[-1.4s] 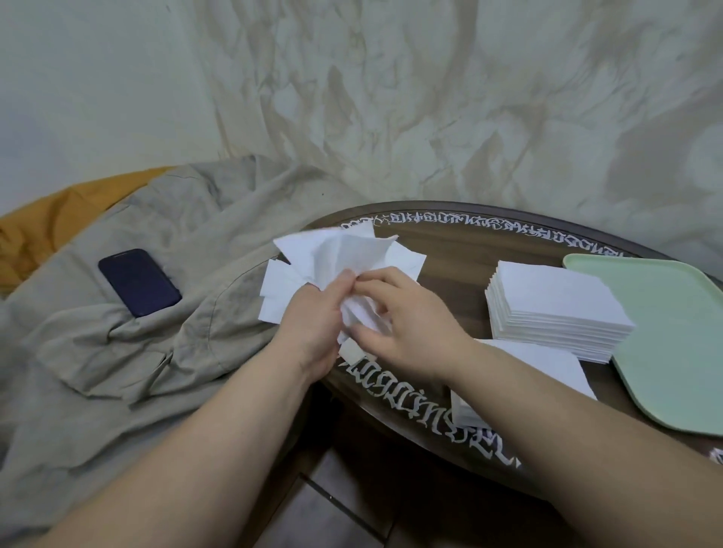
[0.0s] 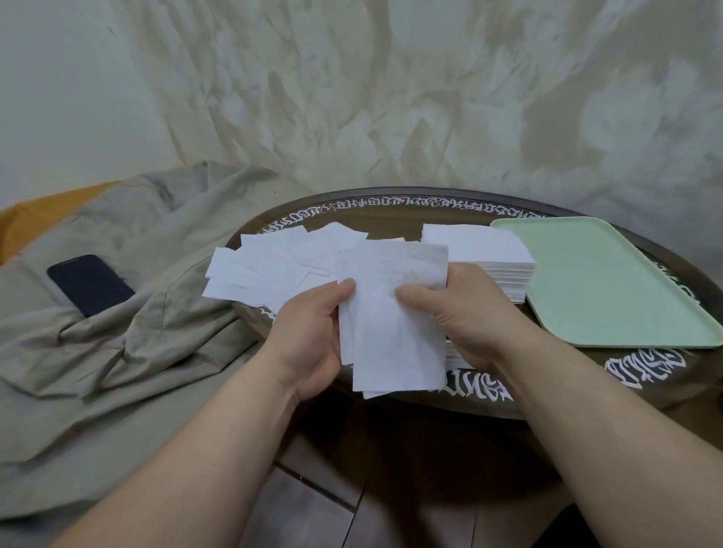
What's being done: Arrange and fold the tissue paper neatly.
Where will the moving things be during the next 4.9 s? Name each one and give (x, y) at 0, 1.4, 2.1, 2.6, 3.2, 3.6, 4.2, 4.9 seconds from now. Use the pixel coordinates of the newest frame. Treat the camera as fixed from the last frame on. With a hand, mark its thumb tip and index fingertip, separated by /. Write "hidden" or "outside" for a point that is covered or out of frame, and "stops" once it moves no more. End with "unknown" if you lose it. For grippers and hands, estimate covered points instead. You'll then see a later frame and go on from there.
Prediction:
white tissue sheets: (393, 319) (386, 318) (394, 316) (394, 294) (398, 314) (401, 317) (387, 307) (440, 298)
left hand: (351, 284)/(381, 282) (369, 301)/(395, 312) (344, 267)/(379, 269) (329, 287)/(346, 275) (354, 290)/(382, 287) (362, 296)/(394, 293) (362, 282)/(388, 277) (395, 310)/(393, 317)
right hand: (400, 295)/(392, 294) (398, 288)/(394, 282) (406, 304)/(402, 299) (437, 281)/(428, 273) (405, 300)/(392, 290) (402, 299)/(392, 287) (390, 288)/(405, 265) (494, 304)/(489, 279)

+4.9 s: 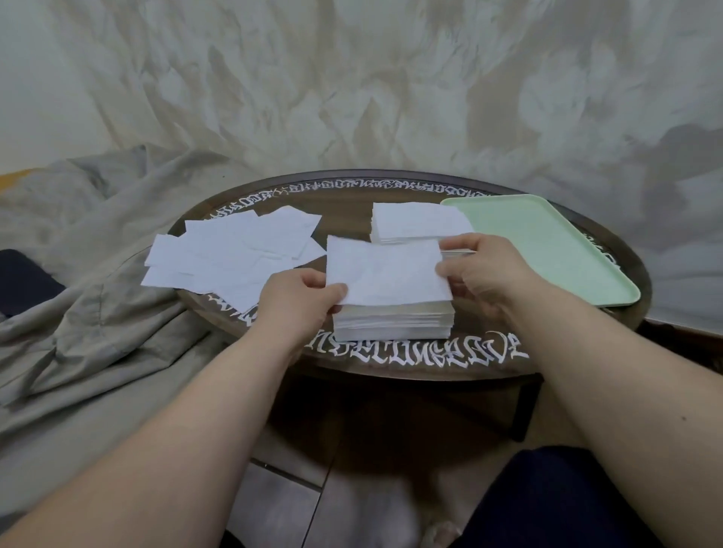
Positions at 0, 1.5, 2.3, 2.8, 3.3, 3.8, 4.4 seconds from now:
white tissue sheets: (387, 272) (365, 311) stops
white tissue sheets: hidden (259, 227) (261, 252) (243, 204) (224, 252) (194, 203) (257, 244)
loose pile of white tissues: (232, 255) (232, 255) (236, 281) (234, 275) (231, 286) (148, 241) (148, 241)
left hand: (345, 286)/(342, 293) (251, 268)/(249, 236) (229, 289)/(222, 264) (223, 293)/(208, 269) (202, 288)/(183, 273) (197, 176)/(229, 204) (250, 240)/(266, 221)
right hand: (438, 275)/(433, 251) (272, 264)/(278, 218) (260, 280)/(272, 255) (262, 209)/(268, 216) (251, 253)/(256, 253) (230, 209)/(223, 205) (306, 184)/(337, 145)

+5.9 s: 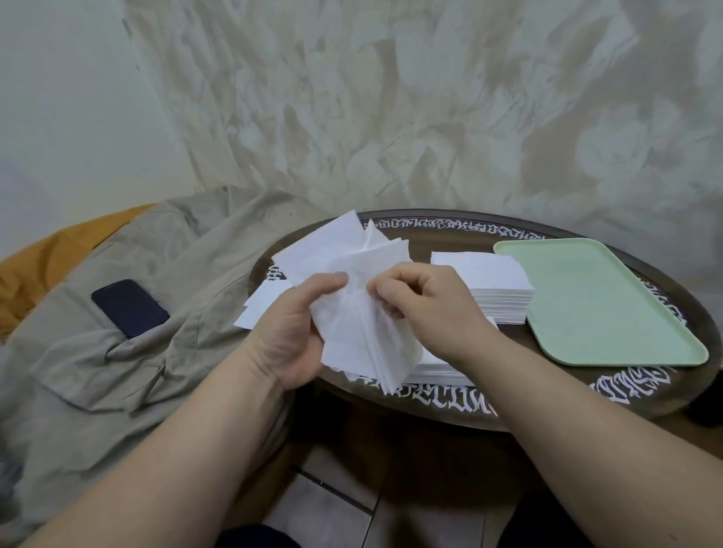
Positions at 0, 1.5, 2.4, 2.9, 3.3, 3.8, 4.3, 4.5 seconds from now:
white tissue sheets: (356, 299) (362, 291) (379, 306) (373, 294) (384, 286) (351, 293) (378, 317) (384, 308)
left hand: (352, 282)/(375, 274) (361, 284)/(376, 282) (356, 313)/(367, 284) (348, 282)/(360, 265) (317, 278)/(323, 270) (352, 263)/(365, 276) (357, 286)/(367, 281) (373, 291)/(379, 274)
right hand: (375, 287)/(369, 299) (369, 295)/(368, 298) (407, 272)/(400, 276) (410, 273)/(410, 268) (441, 259)/(442, 270) (376, 328)/(353, 310) (396, 299)/(387, 291) (406, 281)/(399, 271)

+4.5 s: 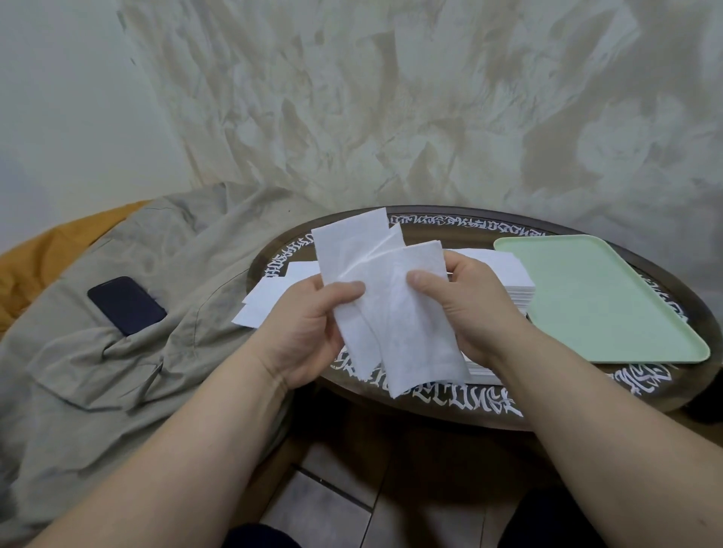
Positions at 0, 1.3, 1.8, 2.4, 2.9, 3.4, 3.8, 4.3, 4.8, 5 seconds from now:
white tissue sheets: (384, 305) (389, 313) (380, 308) (381, 311) (340, 293) (381, 320) (377, 352) (378, 376) (381, 294) (417, 297)
folded white tissue: hidden hidden hidden hidden (460, 309) (483, 320) (463, 304) (469, 332) (504, 342) (504, 342)
left hand: (373, 288)/(379, 271) (351, 294)/(368, 289) (363, 294)/(386, 283) (348, 276)/(373, 272) (331, 286)/(341, 265) (423, 262)/(409, 286) (391, 296)/(388, 305) (407, 331)/(392, 340) (375, 265)/(379, 264) (402, 262)/(411, 260)
right hand: (406, 278)/(399, 268) (395, 299)/(388, 287) (401, 288)/(405, 262) (402, 287)/(411, 292) (466, 288)/(463, 281) (456, 293)/(443, 293) (479, 319)/(495, 314) (495, 339)/(492, 331) (487, 272)/(486, 298) (444, 300)/(441, 300)

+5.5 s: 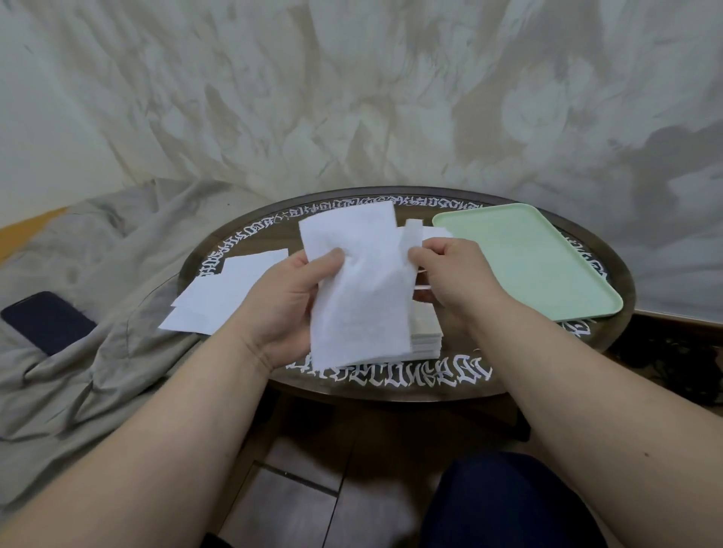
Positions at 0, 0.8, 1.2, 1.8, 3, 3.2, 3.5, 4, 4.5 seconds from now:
white tissue sheets: (359, 285) (381, 303) (376, 306) (383, 312) (384, 311) (384, 309) (383, 305) (378, 310) (379, 311)
left hand: (348, 257)/(367, 251) (356, 267)/(366, 262) (335, 307)/(342, 310) (344, 329)/(348, 331) (356, 332)/(354, 319) (351, 327)/(350, 323) (344, 316)/(347, 313) (342, 342)/(339, 329) (339, 347)/(343, 332)
right hand: (410, 258)/(409, 270) (384, 292)/(385, 296) (416, 311)/(410, 311) (426, 331)/(421, 318) (436, 324)/(432, 328) (437, 315)/(433, 320) (433, 300)/(430, 304) (429, 326)/(426, 330) (429, 333)/(431, 336)

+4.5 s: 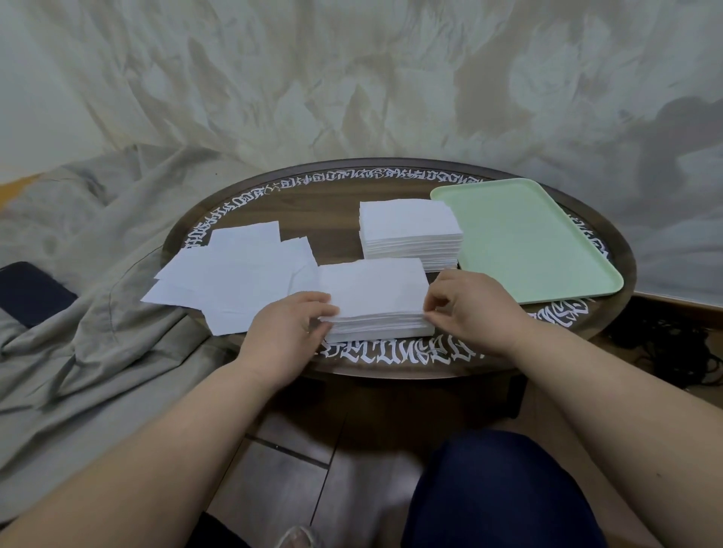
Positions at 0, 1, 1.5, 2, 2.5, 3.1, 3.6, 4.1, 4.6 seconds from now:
white tissue sheets: (373, 287) (397, 278) stops
white tissue sheets: (249, 266) (239, 274) (217, 278) (230, 277) (218, 267) (225, 242) (243, 228) (255, 200) (267, 220)
loose pile of white tissues: (228, 275) (213, 277) (189, 282) (213, 283) (206, 285) (195, 287) (220, 281) (217, 277) (180, 271)
left hand: (330, 322)/(335, 307) (217, 296)/(197, 270) (193, 287)/(196, 285) (200, 297)/(193, 284) (195, 276)/(197, 275) (198, 231)/(217, 239) (199, 255)/(205, 243) (216, 245)/(181, 247) (218, 184)/(270, 211)
right hand: (424, 309)/(426, 313) (270, 281)/(272, 257) (225, 291)/(249, 272) (237, 274)/(262, 268) (237, 263)/(233, 243) (243, 246)/(242, 221) (272, 203)/(269, 199) (266, 184)/(264, 167) (279, 195)/(273, 179)

